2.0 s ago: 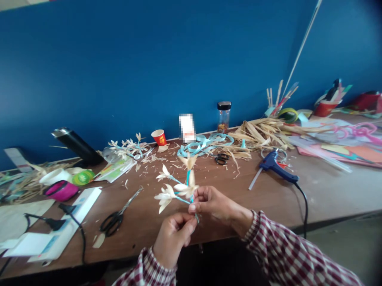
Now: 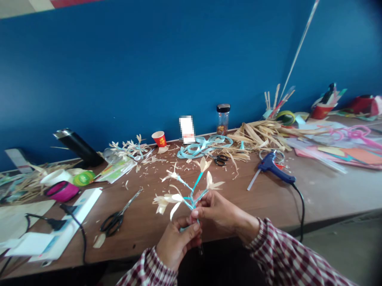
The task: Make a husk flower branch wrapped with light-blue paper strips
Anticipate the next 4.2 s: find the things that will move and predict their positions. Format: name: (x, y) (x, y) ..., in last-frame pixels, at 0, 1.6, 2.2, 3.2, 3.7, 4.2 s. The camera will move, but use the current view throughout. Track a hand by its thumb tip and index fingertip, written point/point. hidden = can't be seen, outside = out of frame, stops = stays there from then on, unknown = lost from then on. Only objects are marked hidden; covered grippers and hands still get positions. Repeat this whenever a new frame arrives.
husk flower branch with light-blue wrapping: (190, 195) (189, 192) (182, 185) (190, 185) (190, 186) (192, 188)
left hand: (200, 224)/(197, 225) (191, 202)/(191, 201) (185, 196)/(184, 192) (192, 196)/(186, 187) (189, 198)/(184, 189) (190, 222)/(198, 215)

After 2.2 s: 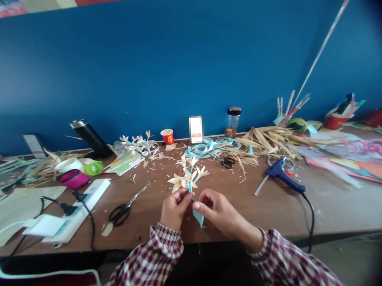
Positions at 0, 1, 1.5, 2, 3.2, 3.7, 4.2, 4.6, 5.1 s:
husk flower branch with light-blue wrapping: (190, 183) (197, 184) (197, 185) (199, 187) (203, 185) stops
blue hot glue gun: (280, 171) (280, 171) (280, 171) (280, 171) (280, 171) (291, 167) (257, 194) (229, 201) (226, 203)
left hand: (194, 194)/(192, 190) (200, 195)/(194, 186) (197, 197)/(192, 187) (197, 220)/(204, 214) (209, 237)/(210, 219) stops
right hand: (195, 206)/(201, 207) (210, 203)/(206, 202) (207, 208)/(200, 206) unknown

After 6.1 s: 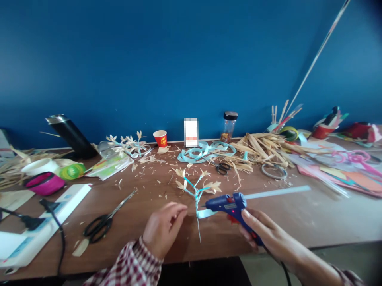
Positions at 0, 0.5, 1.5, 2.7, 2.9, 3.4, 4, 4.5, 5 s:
blue hot glue gun: (233, 206) (235, 209) (224, 213) (223, 203) (222, 206) (224, 209) (221, 208) (222, 207) (227, 206)
left hand: (186, 213)/(188, 212) (198, 204)/(193, 213) (198, 209)/(195, 214) stops
right hand: (242, 211)/(236, 224) (244, 214)/(238, 228) (230, 219)/(227, 230) (228, 210)/(237, 229) (230, 210)/(235, 225) (233, 215)/(234, 226) (230, 214)/(235, 230) (230, 213)/(228, 221) (234, 212)/(236, 226)

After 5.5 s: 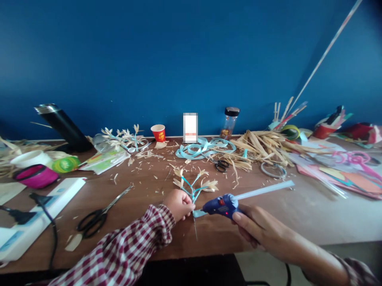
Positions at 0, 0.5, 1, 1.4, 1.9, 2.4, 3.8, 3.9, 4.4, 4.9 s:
husk flower branch with light-blue wrapping: (193, 190) (192, 190) (192, 189) (193, 191) (193, 190) (193, 190) (188, 191) (178, 193) (176, 200) (180, 200)
blue hot glue gun: (225, 207) (222, 210) (226, 210) (217, 209) (218, 209) (254, 199) (284, 185) stops
left hand: (194, 207)/(191, 210) (194, 207)/(191, 210) (194, 207)/(191, 210) (194, 207)/(191, 211) (194, 207)/(191, 210) (194, 206)/(190, 210) (194, 208)/(190, 205) (194, 208)/(190, 209) (193, 215)/(191, 211) (198, 218)/(193, 219)
right hand: (233, 214)/(230, 224) (231, 215)/(236, 232) (235, 217)/(232, 225) (225, 215)/(220, 220) (225, 215)/(224, 225) (262, 211)/(255, 199) (213, 208)/(205, 212) (211, 210)/(203, 214) (210, 214)/(202, 220) (214, 226)/(204, 231)

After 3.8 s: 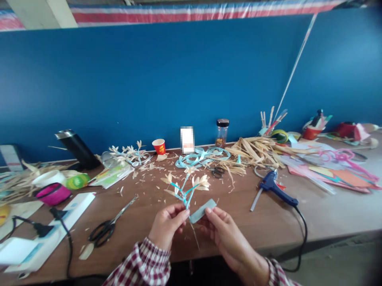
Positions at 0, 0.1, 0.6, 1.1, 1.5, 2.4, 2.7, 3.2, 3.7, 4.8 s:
husk flower branch with light-blue wrapping: (186, 195) (177, 198) (176, 204) (180, 204) (180, 206) (186, 209) (186, 209) (195, 204) (189, 207) (185, 209)
left hand: (191, 210)/(189, 209) (191, 210)/(189, 212) (191, 217)/(191, 215) (196, 220)/(192, 222) (198, 218)/(193, 220) (201, 221)/(195, 220) (202, 222)/(196, 222) (205, 223)/(198, 220) (203, 223)/(195, 224) (202, 222)/(196, 224)
right hand: (207, 208)/(201, 213) (206, 210)/(200, 215) (206, 214)/(200, 221) (209, 225)/(201, 230) (212, 226)/(205, 233) (215, 233)/(207, 234) (214, 239)/(207, 239) (216, 245)/(206, 242) (216, 247)/(206, 244) (219, 247)/(207, 242)

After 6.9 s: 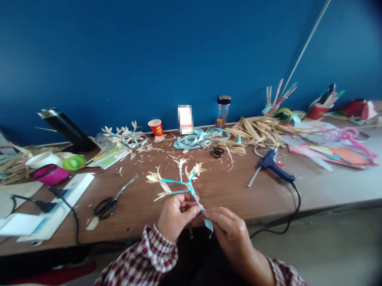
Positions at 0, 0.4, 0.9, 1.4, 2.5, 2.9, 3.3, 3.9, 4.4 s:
husk flower branch with light-blue wrapping: (185, 184) (183, 185) (179, 190) (177, 189) (184, 187) (188, 186) (189, 182) (187, 178) (194, 179)
left hand: (203, 206)/(199, 201) (202, 207)/(198, 202) (202, 206)/(197, 204) (200, 203)/(195, 201) (203, 204)/(198, 204) (204, 206)/(201, 206) (201, 203)/(198, 201) (197, 200)/(193, 197) (204, 205)/(198, 202)
right hand: (214, 219)/(202, 215) (214, 220)/(202, 216) (211, 220)/(201, 215) (210, 219)/(200, 213) (212, 214)/(207, 217) (214, 213)/(211, 220) (209, 206)/(207, 210) (210, 193)/(205, 194) (194, 194)/(192, 196)

